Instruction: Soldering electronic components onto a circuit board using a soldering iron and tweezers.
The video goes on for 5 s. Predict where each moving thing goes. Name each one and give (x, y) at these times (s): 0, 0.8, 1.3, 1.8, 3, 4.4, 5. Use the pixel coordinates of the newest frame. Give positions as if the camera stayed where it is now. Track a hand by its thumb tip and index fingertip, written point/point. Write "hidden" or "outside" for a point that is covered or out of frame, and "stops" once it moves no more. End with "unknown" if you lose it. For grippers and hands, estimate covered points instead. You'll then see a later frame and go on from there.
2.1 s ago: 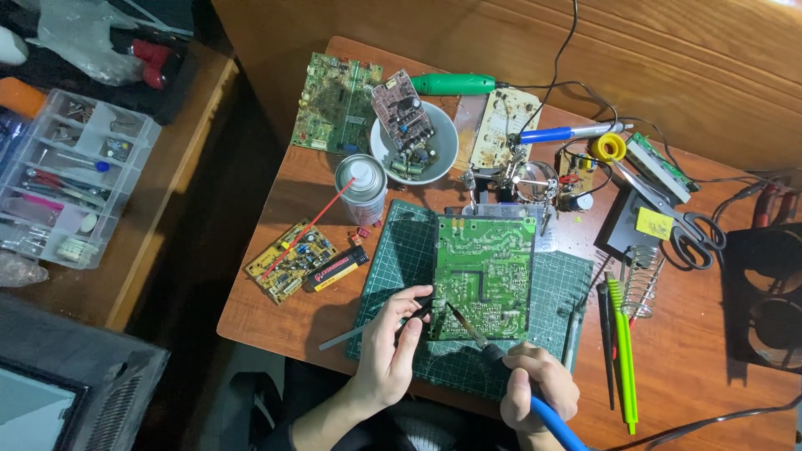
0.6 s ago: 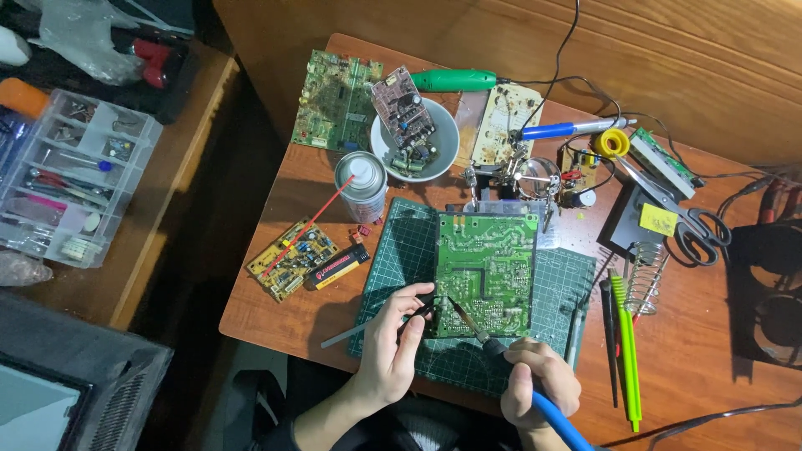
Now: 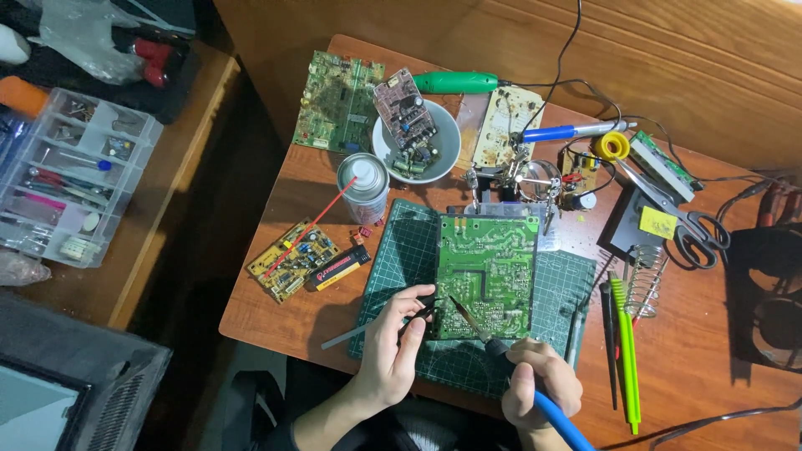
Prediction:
blue-handled soldering iron: (519, 372) (530, 376) (529, 375) (540, 371) stops
right hand: (525, 364)/(512, 359) (544, 374)/(527, 362) (535, 364)/(522, 359) (534, 345)/(522, 357) (533, 346)/(521, 353) (526, 346)/(513, 353) (535, 352)/(520, 357)

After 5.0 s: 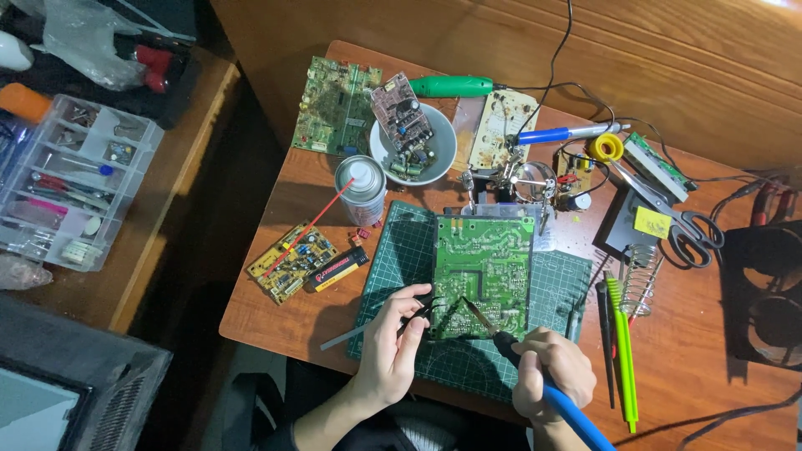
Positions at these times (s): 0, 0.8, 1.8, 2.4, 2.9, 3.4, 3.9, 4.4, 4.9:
right hand: (530, 350)/(517, 356) (536, 354)/(520, 356) (519, 352)/(504, 345) (520, 348)/(507, 349) (520, 347)/(506, 349) (523, 348)/(509, 350) (523, 347)/(509, 349) (528, 355)/(512, 353) (520, 350)/(505, 349)

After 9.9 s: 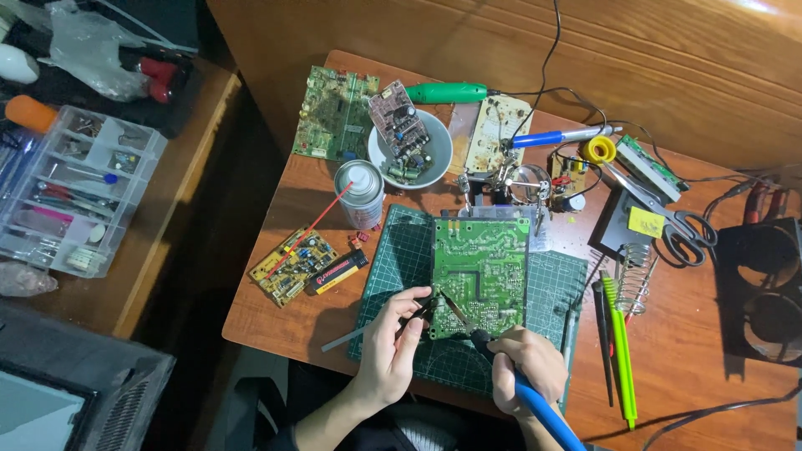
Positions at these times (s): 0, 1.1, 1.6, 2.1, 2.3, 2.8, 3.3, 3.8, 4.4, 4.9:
blue-handled soldering iron: (509, 371) (509, 370) (521, 367) (518, 365) (519, 365) (519, 365) (526, 366) (532, 362) stops
right hand: (504, 351)/(492, 349) (504, 352)/(492, 350) (520, 351)/(509, 348) (517, 347)/(506, 346) (518, 347)/(506, 348) (520, 349)/(505, 347) (528, 350)/(516, 351) (530, 337)/(515, 338) (538, 336)/(521, 334) (529, 334)/(514, 333)

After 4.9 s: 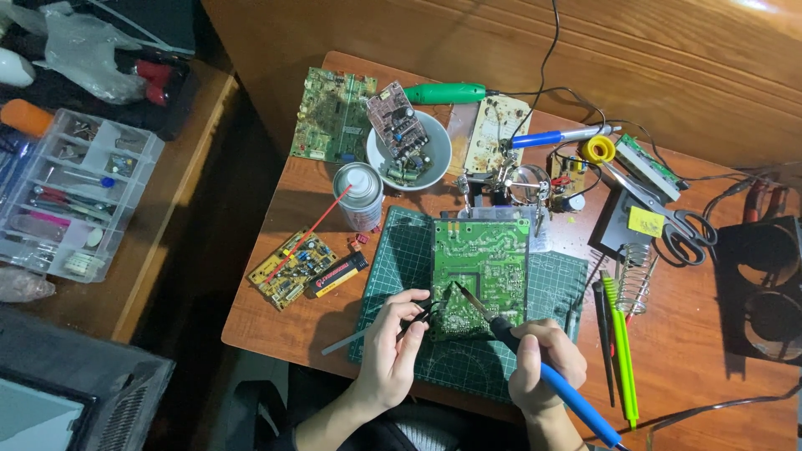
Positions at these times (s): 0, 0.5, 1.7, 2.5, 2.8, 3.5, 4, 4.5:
blue-handled soldering iron: (535, 363) (539, 363) (520, 365) (517, 364) (518, 364) (514, 365) (515, 364) (508, 367)
right hand: (530, 336)/(514, 335) (537, 335)/(522, 336) (519, 345)/(506, 343) (515, 342)/(502, 343) (517, 344)/(503, 344) (510, 346)/(497, 343) (512, 347)/(499, 337) (505, 350)/(493, 344)

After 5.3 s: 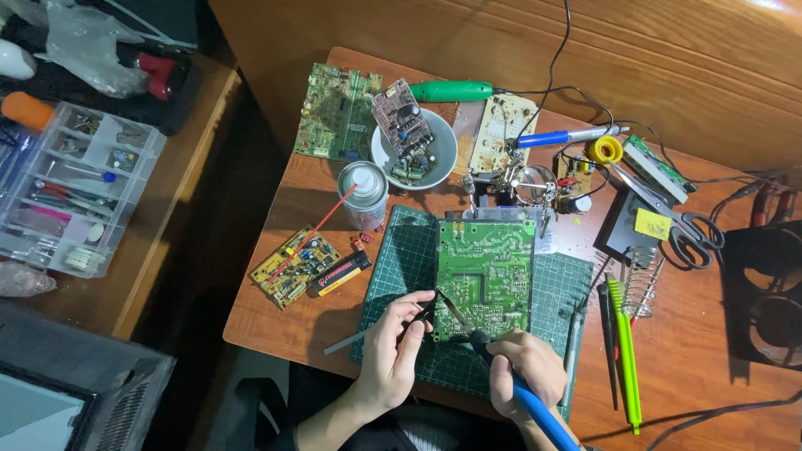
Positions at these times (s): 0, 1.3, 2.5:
blue-handled soldering iron: (506, 371) (507, 370) (523, 366)
right hand: (502, 354)/(489, 351) (500, 352)/(489, 348) (526, 350)/(511, 348)

